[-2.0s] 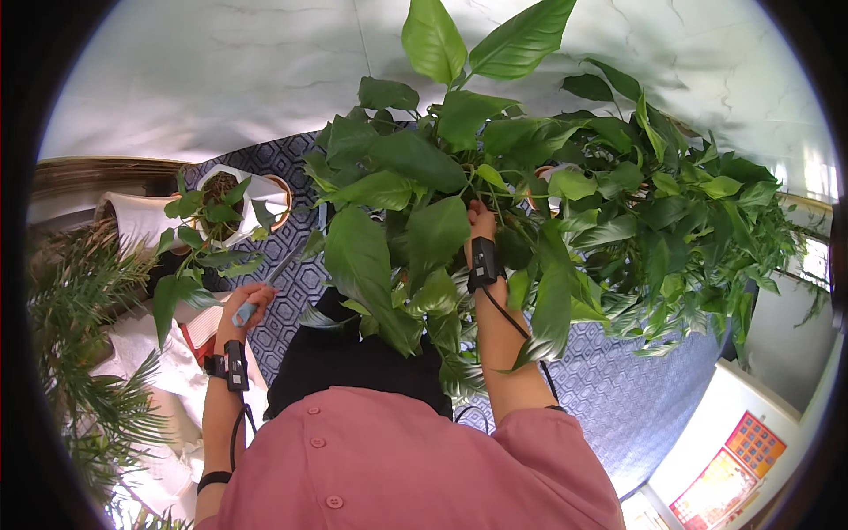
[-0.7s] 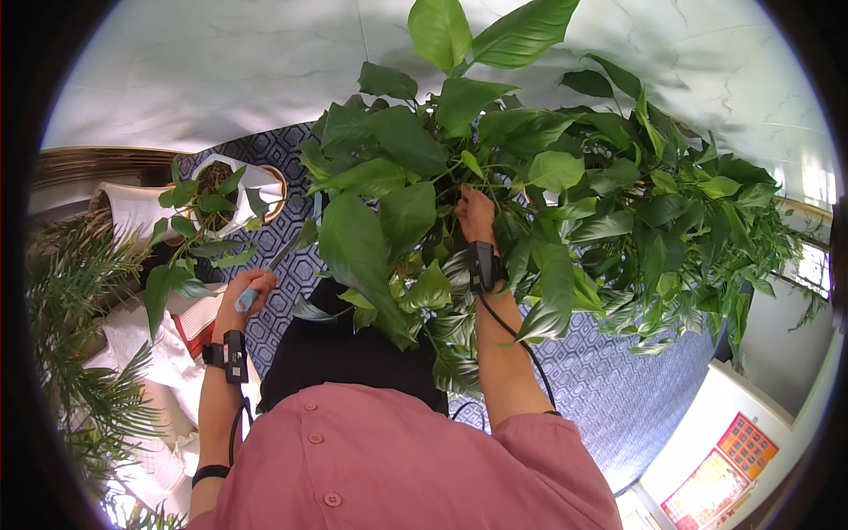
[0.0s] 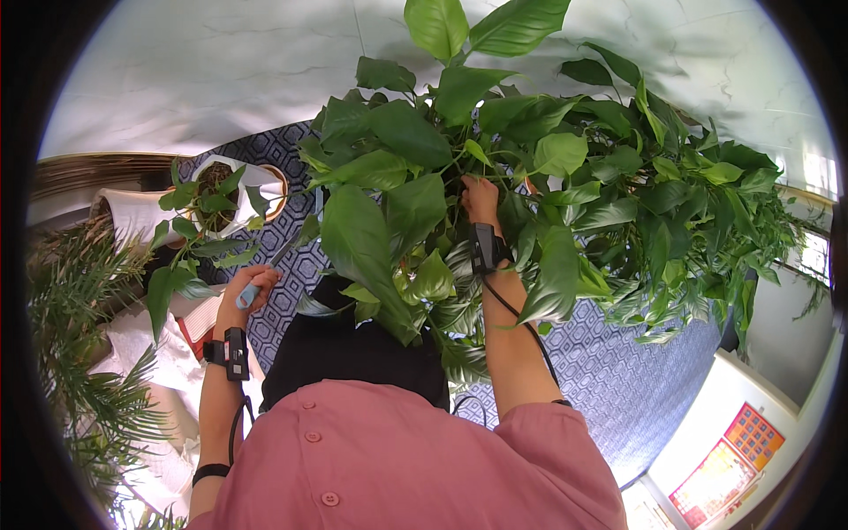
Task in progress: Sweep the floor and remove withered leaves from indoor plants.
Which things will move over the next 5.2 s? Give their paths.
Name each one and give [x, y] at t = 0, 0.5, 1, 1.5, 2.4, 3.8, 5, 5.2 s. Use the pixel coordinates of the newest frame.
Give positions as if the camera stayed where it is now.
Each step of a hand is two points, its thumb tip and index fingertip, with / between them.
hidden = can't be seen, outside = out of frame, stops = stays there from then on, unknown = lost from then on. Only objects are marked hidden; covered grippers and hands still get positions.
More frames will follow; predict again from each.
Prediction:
left hand: [265, 268]/[276, 271] [266, 268]/[276, 272] [268, 273]/[279, 277] [271, 269]/[281, 276] [262, 280]/[274, 283] [258, 285]/[271, 289] stops
right hand: [465, 176]/[465, 178] [492, 203]/[492, 211] [534, 216]/[539, 208] [494, 204]/[489, 198] [480, 193]/[479, 192] [456, 218]/[461, 212] [532, 147]/[529, 135] [550, 145]/[548, 135]

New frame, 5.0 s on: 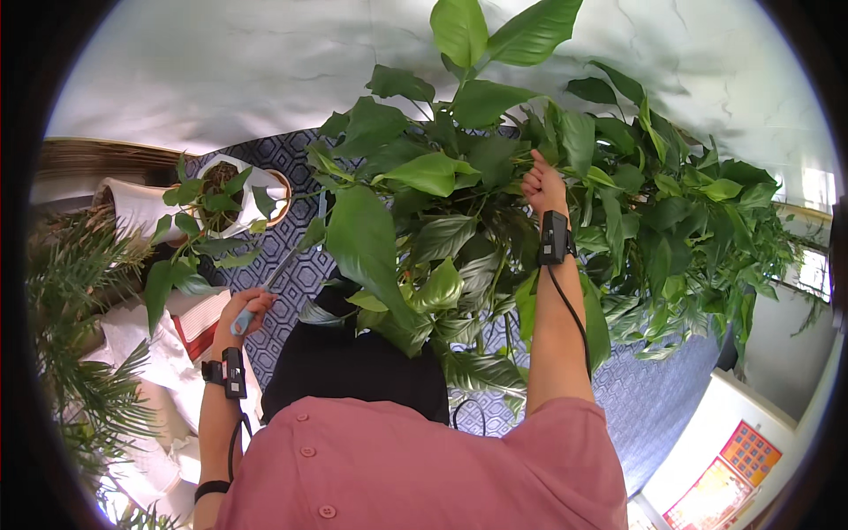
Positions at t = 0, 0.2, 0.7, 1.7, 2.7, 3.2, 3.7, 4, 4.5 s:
left hand: [259, 290]/[270, 295] [260, 295]/[270, 299] [266, 295]/[277, 300] [272, 299]/[279, 304] [270, 308]/[274, 313] [271, 301]/[277, 306] [268, 308]/[272, 313] [266, 304]/[271, 310] [265, 299]/[267, 306]
right hand: [536, 163]/[533, 150] [553, 161]/[551, 150] [519, 134]/[507, 135] [494, 161]/[490, 151] [510, 196]/[513, 191] [459, 170]/[457, 162] [467, 182]/[471, 185] [461, 189]/[463, 182] [446, 171]/[438, 165]

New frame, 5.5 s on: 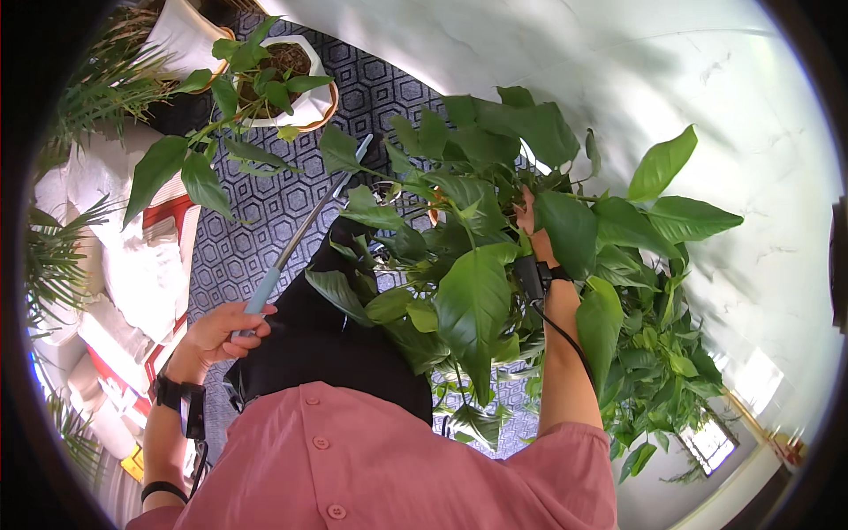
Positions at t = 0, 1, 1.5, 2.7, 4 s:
broom with light blue handle: [306, 224] [290, 218] [292, 218] [298, 235] [295, 216]
left hand: [255, 321]/[269, 319] [248, 294]/[261, 295] [252, 296]/[266, 296] [257, 289]/[269, 293] [258, 286]/[271, 287]
right hand: [516, 206]/[519, 192] [517, 205]/[520, 199] [513, 216]/[514, 213] [583, 237]/[579, 236] [527, 206]/[522, 198]

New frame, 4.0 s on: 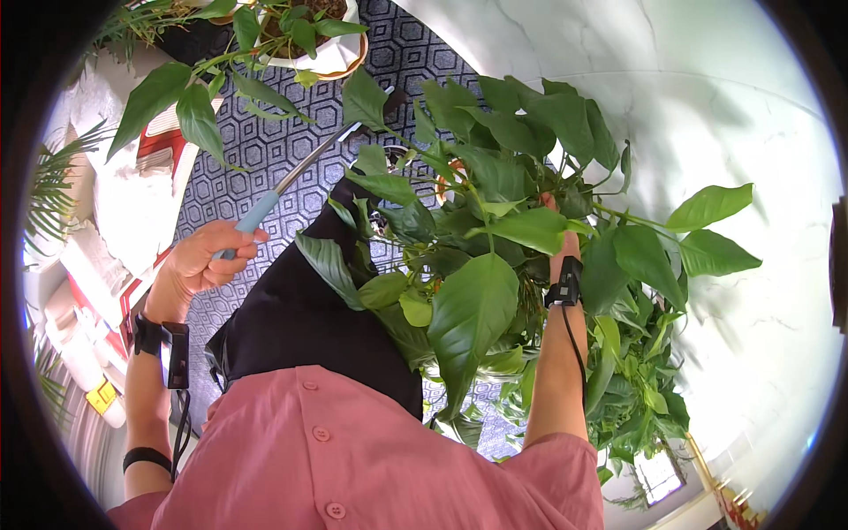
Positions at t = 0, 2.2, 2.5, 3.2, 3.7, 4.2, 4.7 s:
broom with light blue handle: [305, 164] [312, 160] [315, 171] [320, 214] [280, 246] [279, 277] [295, 357]
withered leaf scraps: hidden hidden hidden [425, 420] [254, 394] [248, 400] [268, 379]
left hand: [246, 237]/[261, 240] [248, 242]/[263, 242] [252, 233]/[265, 237] [258, 187]/[268, 208] [256, 234]/[259, 240] [261, 266]/[258, 266] [276, 358]/[273, 353]
right hand: [553, 210]/[549, 201] [531, 210]/[527, 211] [554, 236]/[552, 235] [429, 426]/[420, 430] [267, 394]/[265, 398] [259, 407]/[258, 410] [275, 390]/[277, 390]

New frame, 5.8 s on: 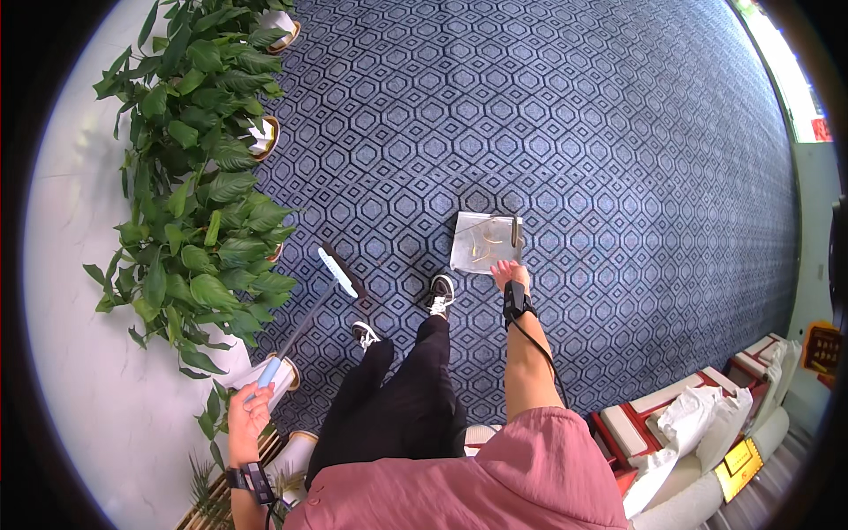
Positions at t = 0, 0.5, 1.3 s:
broom with light blue handle: [303, 325] [304, 318] [300, 347]
left hand: [253, 383]/[270, 385] [263, 373]/[277, 376] [253, 347]/[259, 350]
right hand: [512, 262]/[511, 259] [512, 261]/[512, 262] [330, 357]/[329, 353]

